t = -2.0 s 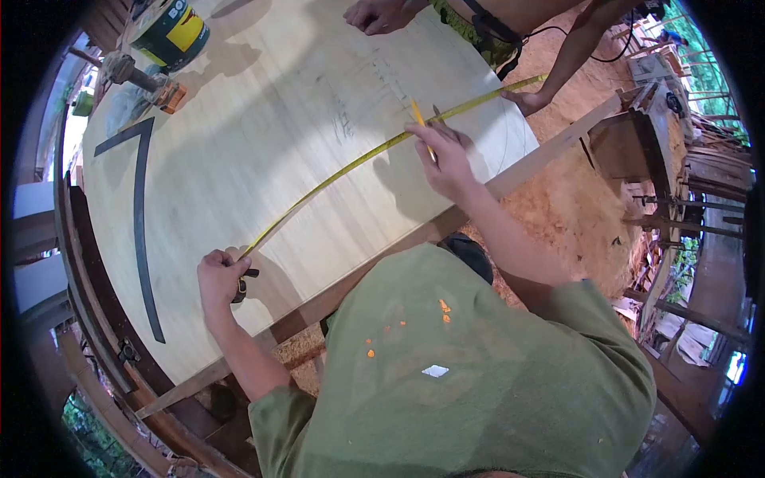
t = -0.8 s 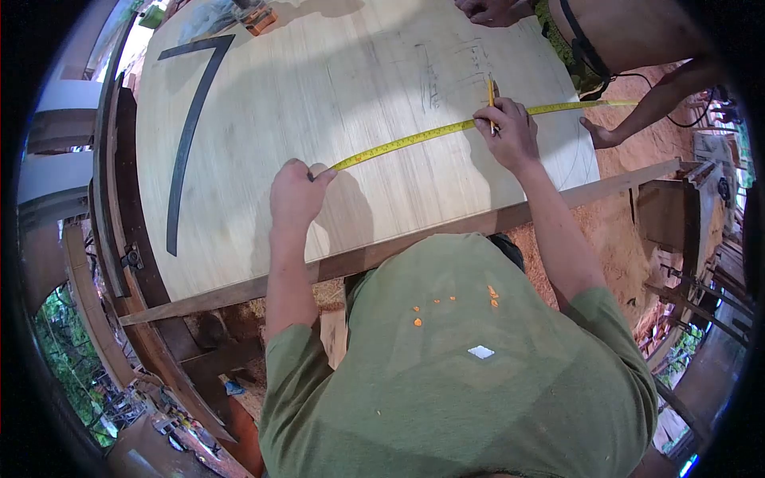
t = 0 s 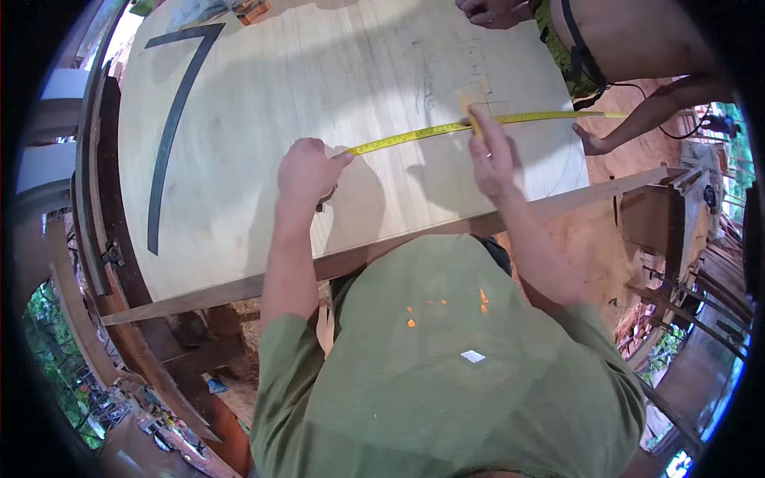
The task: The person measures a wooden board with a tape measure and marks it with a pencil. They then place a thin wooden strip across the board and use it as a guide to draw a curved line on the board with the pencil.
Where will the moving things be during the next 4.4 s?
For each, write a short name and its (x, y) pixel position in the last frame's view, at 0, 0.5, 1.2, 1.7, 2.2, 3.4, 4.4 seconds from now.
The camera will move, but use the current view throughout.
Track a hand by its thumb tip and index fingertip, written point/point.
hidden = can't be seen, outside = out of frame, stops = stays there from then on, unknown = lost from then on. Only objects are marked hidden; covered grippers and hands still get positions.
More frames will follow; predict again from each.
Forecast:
yellow pencil: (473, 121) (385, 174) (389, 172) (390, 173) (404, 169) (431, 164) (461, 162)
right hand: (473, 133)/(471, 118) (394, 194)/(382, 169) (396, 192)/(386, 168) (396, 191)/(385, 168) (409, 188)/(401, 165) (436, 180)/(427, 158) (463, 176)/(457, 154)

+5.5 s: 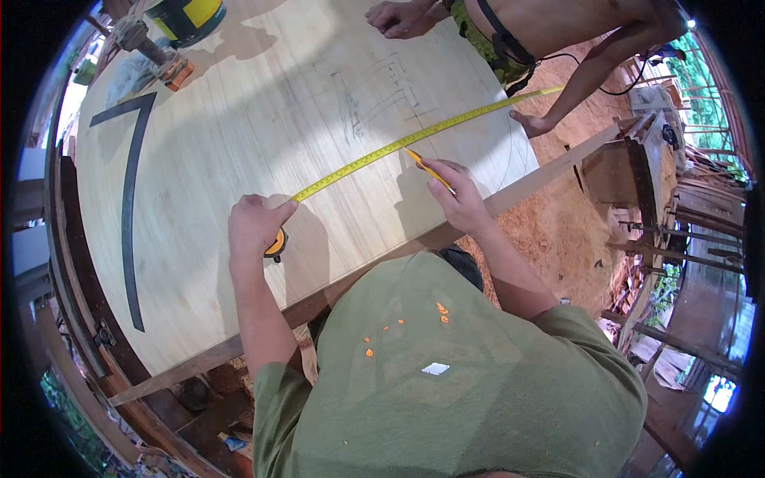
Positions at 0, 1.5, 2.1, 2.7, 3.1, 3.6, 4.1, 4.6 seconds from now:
yellow and black tape measure: (275, 244) (273, 243) (273, 243) (277, 244) (272, 248) (241, 257) (253, 257) (303, 234)
yellow pencil: (430, 171) (454, 158) (472, 151) (456, 112) (447, 109) (430, 112) (383, 128) (338, 146)
left hand: (293, 204)/(262, 209) (293, 204)/(265, 218) (294, 204)/(265, 217) (294, 206)/(264, 211) (291, 211)/(269, 220) (267, 223)/(246, 227) (280, 220)/(255, 225) (331, 199)/(292, 205)
right hand: (431, 181)/(427, 163) (452, 168)/(452, 149) (463, 161)/(464, 145) (445, 130)/(446, 114) (444, 130)/(442, 116) (426, 134)/(421, 123) (386, 159)/(377, 145) (344, 183)/(328, 156)

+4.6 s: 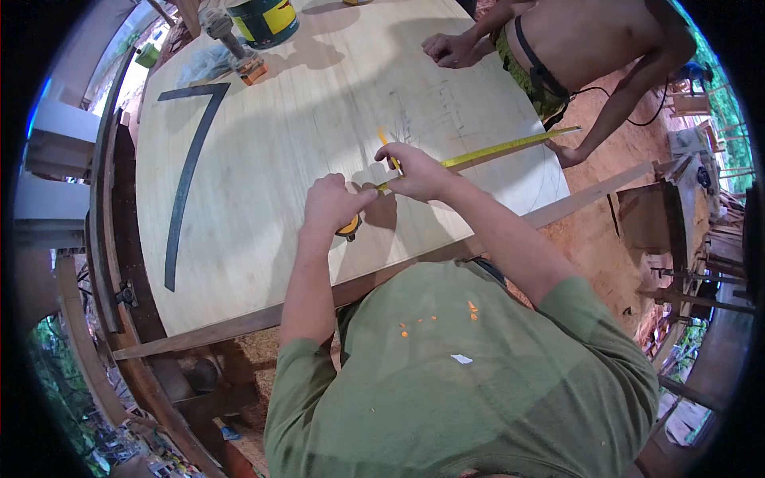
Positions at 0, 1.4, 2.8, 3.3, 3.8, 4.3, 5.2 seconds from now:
yellow and black tape measure: (348, 225) (291, 240) stops
yellow pencil: (390, 152) (408, 143) (432, 147) (431, 166) (431, 173) stops
left hand: (378, 196)/(342, 198) (310, 211)/(285, 212) (308, 208)/(287, 218) (305, 207)/(286, 216) (307, 208)/(286, 218) (306, 208)/(286, 216) (307, 209)/(285, 212)
right hand: (391, 184)/(380, 159) (413, 170)/(405, 155) (417, 169)/(422, 152) (433, 176)/(430, 161) (447, 170)/(432, 171) stops

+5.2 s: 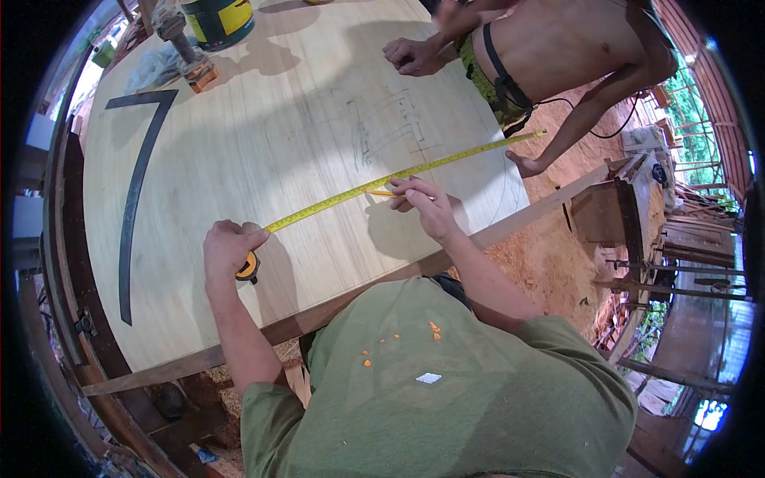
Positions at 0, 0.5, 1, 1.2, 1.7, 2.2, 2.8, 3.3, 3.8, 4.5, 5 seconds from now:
yellow pencil: (394, 194) (395, 195) (395, 195) (395, 195) (395, 195) (394, 194) (395, 195) (396, 195) (392, 195) (369, 206) (351, 213)
right hand: (407, 192)/(393, 193) (407, 192)/(393, 194) (408, 193)/(394, 195) (408, 191)/(394, 195) (409, 192)/(395, 195) (408, 193)/(395, 195) (408, 194)/(395, 194) (408, 193)/(394, 195) (405, 193)/(393, 194) (379, 207)/(367, 205) (361, 214)/(350, 212)

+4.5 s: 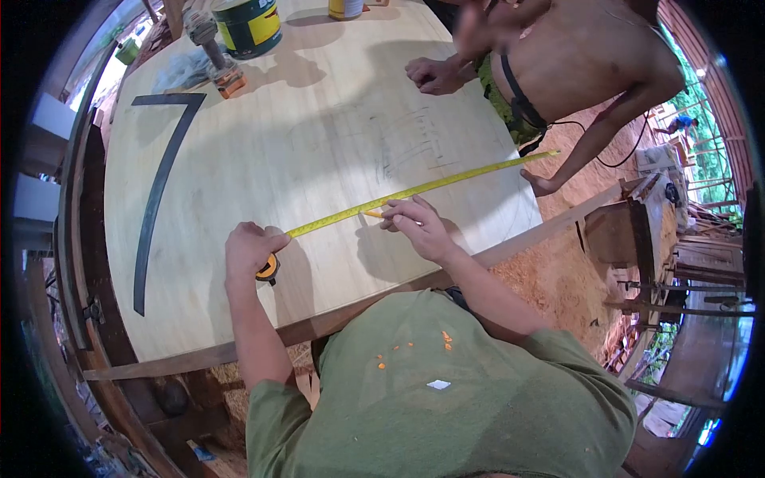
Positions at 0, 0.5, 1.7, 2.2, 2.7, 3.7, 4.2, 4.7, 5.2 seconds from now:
yellow pencil: (387, 217) (370, 223) (354, 230) (357, 232) (354, 231) (343, 237) stops
right hand: (397, 218)/(386, 217) (380, 224)/(370, 222) (364, 237)/(353, 235) (364, 237)/(352, 235) (363, 238)/(354, 234) (349, 241)/(341, 240) stops

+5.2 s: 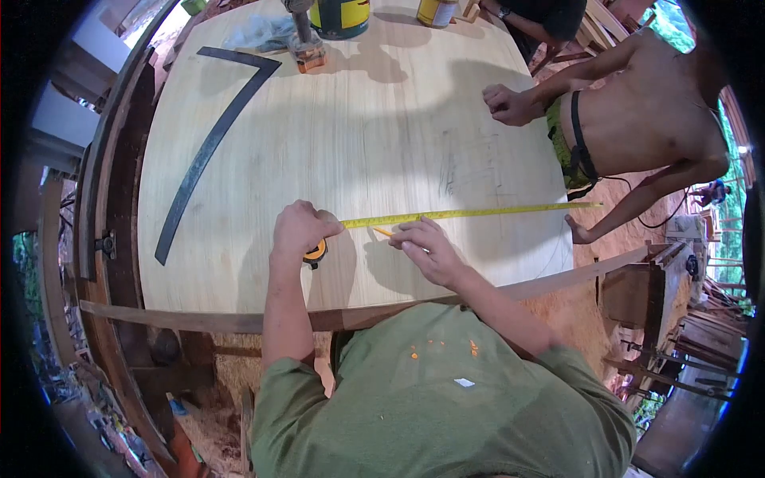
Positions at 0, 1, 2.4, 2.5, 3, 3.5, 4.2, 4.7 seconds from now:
yellow and black tape measure: (314, 251) (343, 252) (385, 254) (377, 238) (360, 220) (368, 192) (357, 185) (525, 113)
yellow pencil: (399, 239) (431, 221) (544, 255) (538, 258) (541, 257) (552, 257) (548, 257) (526, 253)
left hand: (338, 228)/(312, 225) (341, 228)/(320, 229) (348, 223)/(326, 227) (342, 221)/(325, 226) (356, 215)/(349, 220) (366, 191)/(357, 194) (343, 176)/(346, 181) (351, 176)/(346, 172)
right hand: (405, 246)/(395, 241) (431, 241)/(425, 228) (527, 269)/(531, 260) (525, 268)/(530, 260) (524, 269)/(531, 259) (526, 271)/(538, 254) (525, 269)/(537, 254) (518, 248)/(512, 244)

